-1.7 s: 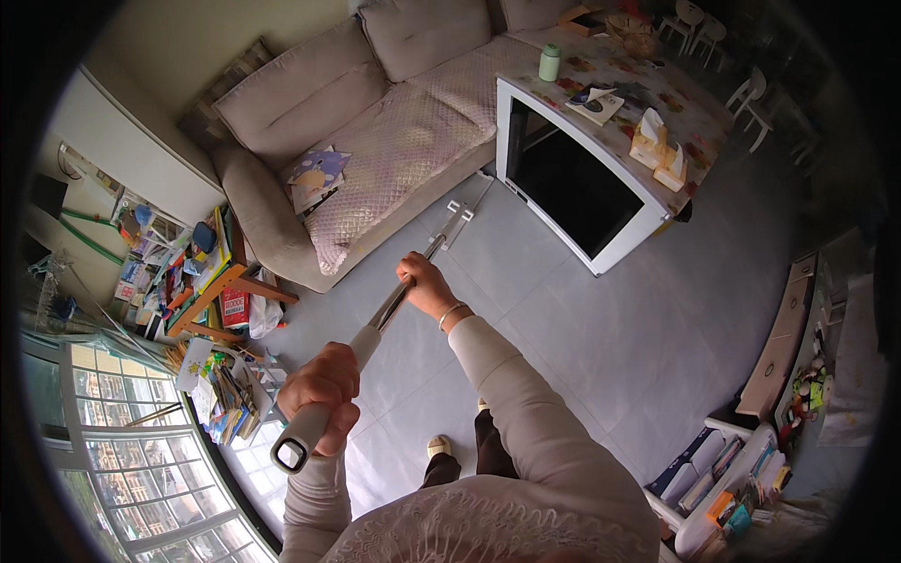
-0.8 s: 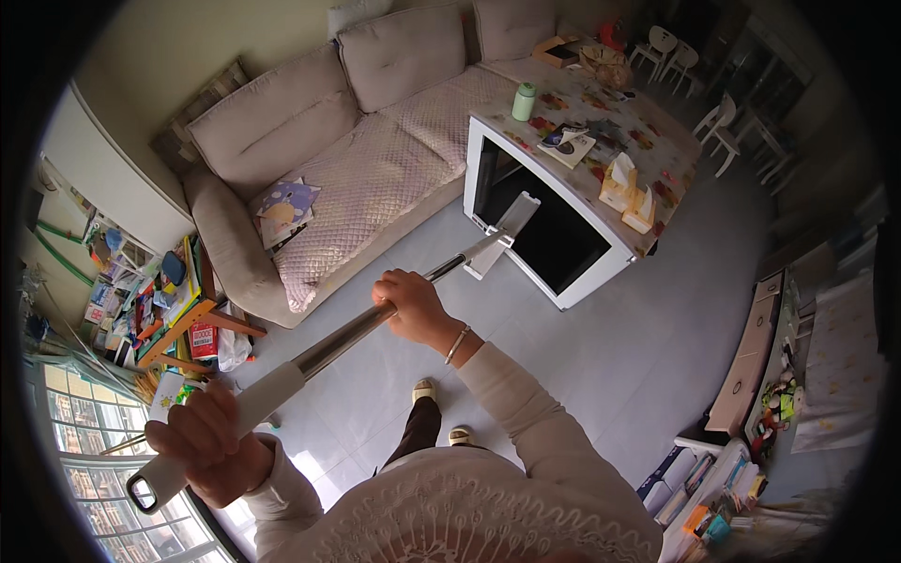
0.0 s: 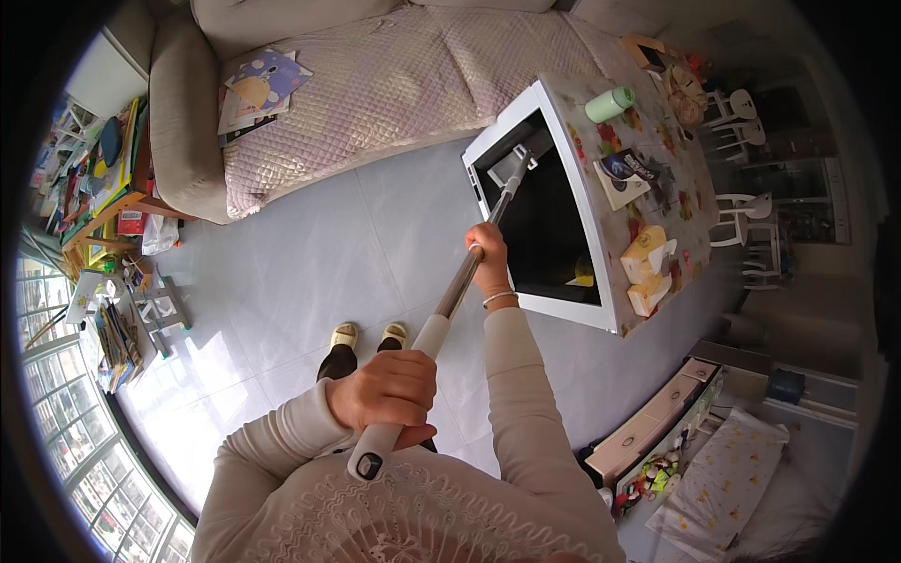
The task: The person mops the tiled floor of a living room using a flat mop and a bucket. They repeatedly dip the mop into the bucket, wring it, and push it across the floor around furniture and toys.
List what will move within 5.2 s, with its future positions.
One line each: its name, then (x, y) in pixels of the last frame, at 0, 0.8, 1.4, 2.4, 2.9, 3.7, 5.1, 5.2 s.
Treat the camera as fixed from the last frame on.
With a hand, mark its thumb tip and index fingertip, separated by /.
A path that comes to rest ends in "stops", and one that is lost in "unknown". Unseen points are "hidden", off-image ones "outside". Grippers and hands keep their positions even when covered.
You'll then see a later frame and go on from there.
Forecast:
flat mop with metal handle: (474, 256) (530, 255) (456, 310) (452, 385) (567, 284) (319, 319) (540, 528) (533, 531)
left hand: (436, 428)/(416, 422) (492, 339)/(471, 346) outside/(185, 562) unknown
right hand: (469, 242)/(472, 244) (513, 232)/(515, 235) (432, 252)/(437, 255) (399, 291)/(405, 304) (525, 241)/(528, 247) (265, 291)/(263, 282) (473, 468)/(490, 470) (466, 475)/(482, 478)

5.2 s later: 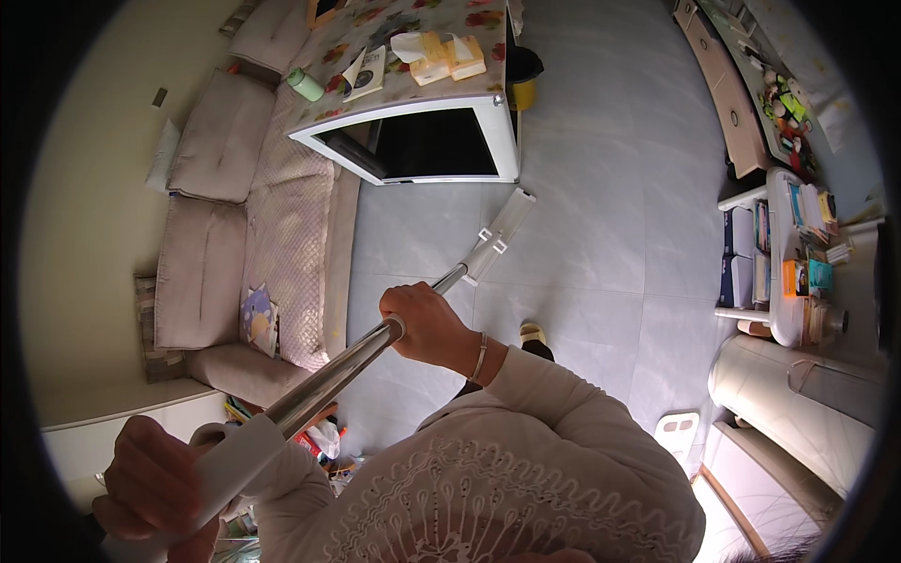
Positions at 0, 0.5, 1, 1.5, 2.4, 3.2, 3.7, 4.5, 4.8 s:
flat mop with metal handle: (403, 317) (325, 370) (343, 378) (469, 364) (589, 242) (614, 9) outside outside outside
left hand: (188, 546)/(149, 516) (163, 510)/(160, 493) (180, 515)/(179, 506) (366, 537)/(332, 521) (556, 475)/(520, 464) (648, 1)/outside outside outside outside
right hand: (387, 329)/(390, 318) (331, 379)/(331, 373) (338, 392)/(336, 383) (472, 325)/(469, 321) (549, 249)/(551, 246) (595, 48)/(594, 42) (613, 9)/(612, 4) outside outside

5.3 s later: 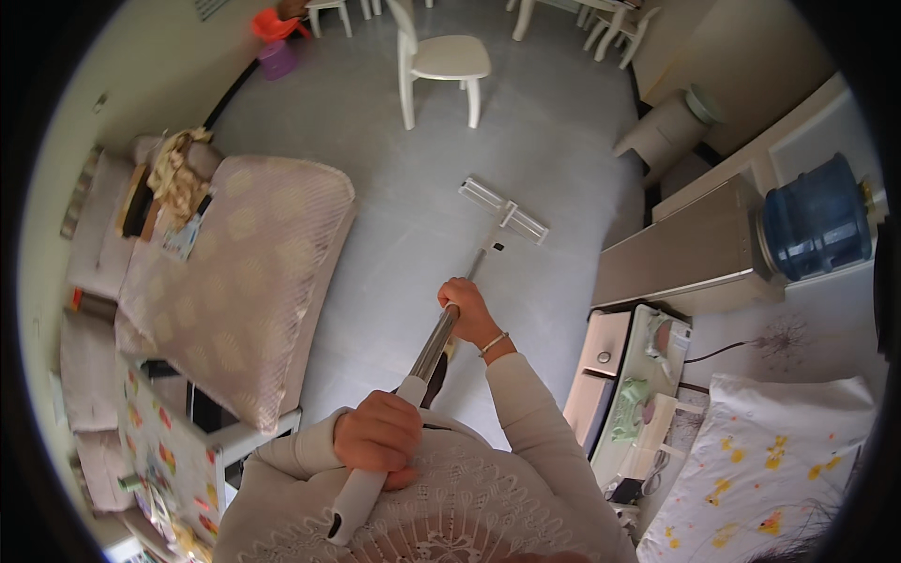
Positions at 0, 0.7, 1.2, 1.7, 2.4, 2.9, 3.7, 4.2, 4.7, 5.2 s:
flat mop with metal handle: (453, 310) (547, 93) (562, 37) outside outside outside outside outside outside outside
left hand: (420, 468)/(388, 458) (563, 84)/(552, 76) (591, 24)/(576, 18) outside outside outside outside outside outside outside
right hand: (446, 305)/(447, 303) (518, 127)/(521, 123) (538, 61)/(542, 65) (525, 29)/(526, 25) (516, 5)/(519, 2) outside outside outside outside outside

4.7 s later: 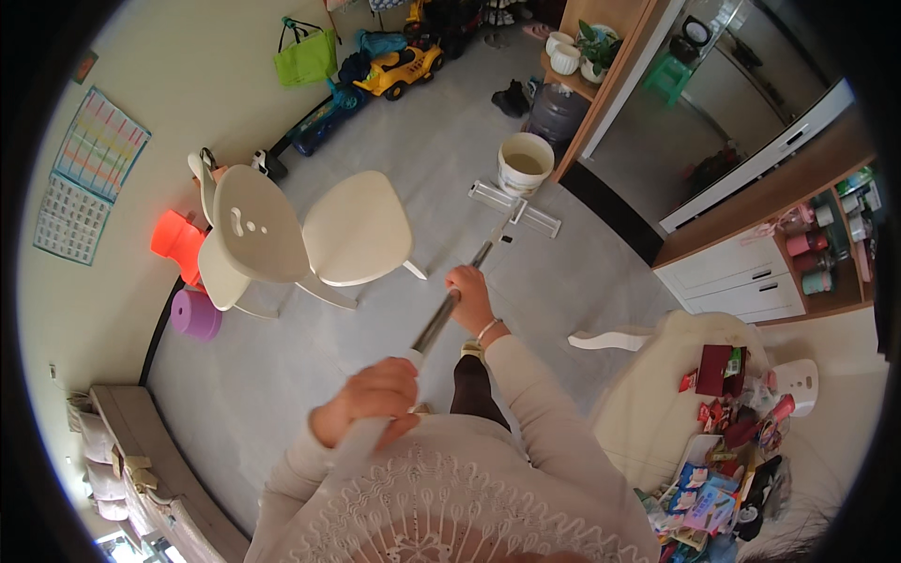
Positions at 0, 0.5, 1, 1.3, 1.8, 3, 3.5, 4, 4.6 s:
flat mop with metal handle: (455, 296) (457, 259) (433, 189) (399, 98) (450, 78) (403, 35) outside outside (530, 22)
left hand: (415, 425)/(400, 423) (327, 508)/(295, 449) (422, 194)/(408, 182) (253, 79)/(255, 85) (221, 16)/(229, 41) outside outside outside outside
right hand: (445, 290)/(450, 290) (437, 279)/(440, 274) (441, 202)/(447, 197) (392, 136)/(400, 126) (436, 109)/(433, 100) (384, 69)/(386, 55) outside outside (510, 55)/(515, 46)

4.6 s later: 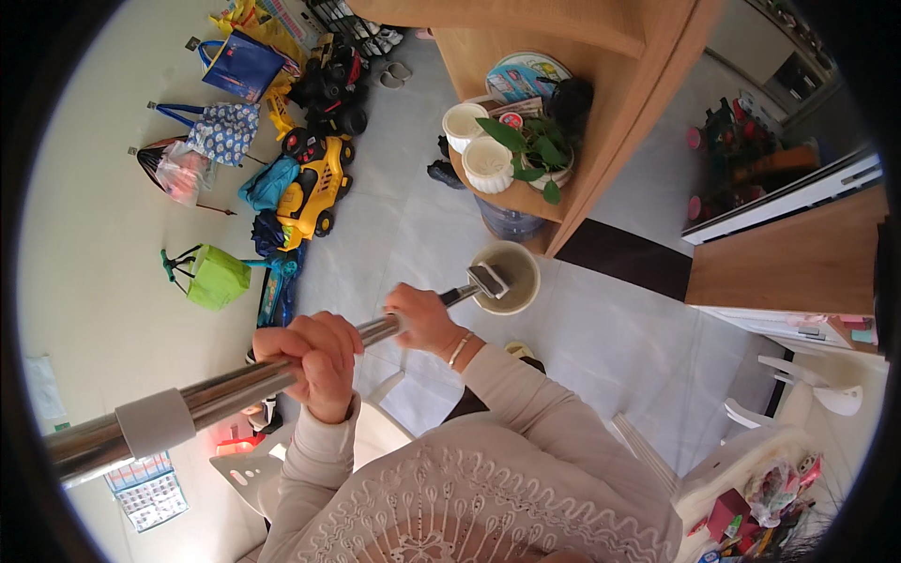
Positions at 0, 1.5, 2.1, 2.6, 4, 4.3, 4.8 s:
flat mop with metal handle: (373, 332) (374, 326) (325, 359) (410, 343) (408, 365) (421, 372) (411, 395)
left hand: (312, 352)/(306, 350) (364, 342)/(336, 326) (370, 363)/(352, 347) (377, 387)/(354, 369) (355, 409)/(365, 413) outside/(298, 521) outside/(341, 539)
right hand: (393, 326)/(389, 312) (451, 287)/(454, 284) (332, 359)/(317, 336) (440, 307)/(445, 302) (394, 334)/(401, 332) (408, 321)/(424, 321) (431, 360)/(428, 348)

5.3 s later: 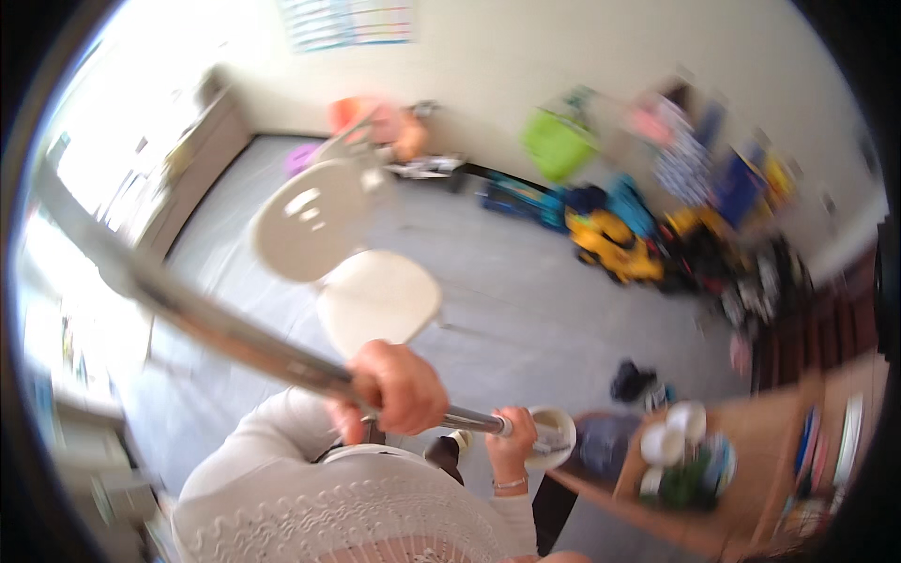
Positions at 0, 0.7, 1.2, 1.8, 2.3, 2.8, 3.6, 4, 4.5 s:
flat mop with metal handle: (453, 417) (175, 385) (150, 403) (128, 456) (116, 447) (109, 418) (106, 431) (95, 423) (87, 397)
left hand: (334, 442)/(382, 428) (103, 386)/(123, 376) unknown
right hand: (492, 413)/(497, 418) (228, 401)/(227, 391) (206, 415)/(199, 411) (147, 462)/(139, 461) (138, 458)/(132, 457) (142, 433)/(138, 437) (127, 432)/(125, 431) (114, 431)/(114, 430) (101, 405)/(102, 405)

